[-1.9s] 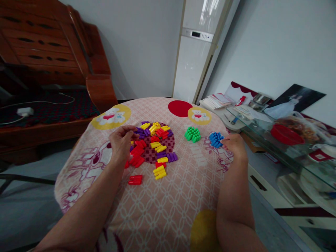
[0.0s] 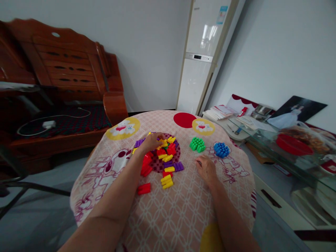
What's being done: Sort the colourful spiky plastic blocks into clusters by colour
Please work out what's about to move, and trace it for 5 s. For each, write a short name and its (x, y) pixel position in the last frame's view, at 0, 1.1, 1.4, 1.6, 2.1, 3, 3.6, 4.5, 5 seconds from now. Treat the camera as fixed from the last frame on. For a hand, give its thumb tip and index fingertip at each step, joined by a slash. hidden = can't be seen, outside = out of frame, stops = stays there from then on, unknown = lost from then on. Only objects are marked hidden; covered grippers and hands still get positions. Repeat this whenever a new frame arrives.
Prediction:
yellow spiky block: (162, 142) (210, 153) (233, 159) (231, 160) (229, 160) hidden hidden (233, 163) hidden
yellow spiky block: (153, 136) (153, 136) (153, 136) (153, 136) (154, 136) (217, 153) (230, 161) (230, 161) hidden
yellow spiky block: (171, 139) (171, 139) (171, 139) (171, 139) (171, 139) (171, 139) (171, 139) (191, 150) (210, 156)
left hand: (162, 144)/(164, 141) (193, 152)/(193, 150) (173, 136)/(174, 133) (154, 129)/(155, 126) (151, 139)/(152, 136) (190, 152)/(191, 149) (168, 137)/(170, 136) (187, 152)/(193, 148) (197, 159)/(205, 156)
right hand: (197, 162)/(195, 164) (213, 153)/(211, 151) (239, 160)/(236, 158) (235, 160)/(233, 158) (227, 156)/(226, 152) (218, 156)/(217, 156) (232, 164)/(233, 163) (203, 155)/(201, 160) (213, 156)/(213, 157)

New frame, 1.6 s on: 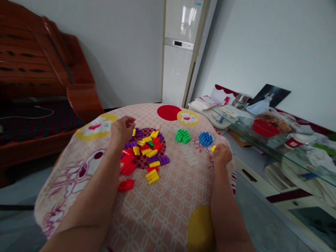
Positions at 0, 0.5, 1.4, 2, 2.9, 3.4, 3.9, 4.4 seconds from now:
yellow spiky block: (134, 132) (135, 133) (200, 143) (213, 149) (212, 149) hidden hidden hidden
yellow spiky block: (154, 134) (154, 134) (154, 134) (154, 134) (174, 143) (194, 146) (211, 149) (209, 150)
left hand: (134, 125)/(135, 121) (133, 136)/(133, 132) (174, 145)/(176, 141) (151, 132)/(153, 130) (171, 145)/(177, 141) (181, 151)/(189, 147) (152, 133)/(153, 127) (138, 139)/(141, 137)
right hand: (218, 148)/(216, 146) (210, 144)/(209, 141) (202, 145)/(201, 146) (215, 151)/(216, 151) (187, 147)/(186, 151) (197, 147)/(197, 148) (212, 151)/(212, 151) (209, 147)/(209, 148)

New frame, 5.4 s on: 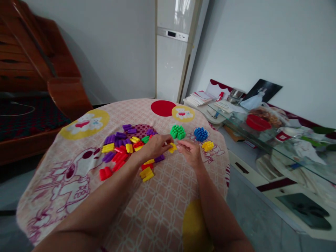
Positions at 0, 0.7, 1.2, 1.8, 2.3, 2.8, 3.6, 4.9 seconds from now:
yellow spiky block: (172, 148) (188, 146) (203, 146) (205, 146) (205, 146) hidden hidden hidden
yellow spiky block: hidden (140, 149) (140, 149) (143, 150) (173, 148) (215, 149) (212, 149) (212, 149)
yellow spiky block: (146, 150) (146, 150) (146, 150) (146, 150) (146, 150) (146, 150) (146, 150) (176, 146)
left hand: (172, 146)/(172, 146) (174, 147)/(179, 142) (154, 132)/(157, 129) (148, 148)/(145, 150) (174, 144)/(172, 144) (168, 139)/(168, 138) (168, 138)/(168, 138) (173, 148)/(173, 149)
right hand: (178, 147)/(176, 143) (192, 146)/(191, 146) (205, 147)/(204, 147) (189, 145)/(189, 149) (171, 152)/(169, 143) (219, 145)/(220, 149) (217, 143)/(213, 149) (179, 148)/(176, 143)

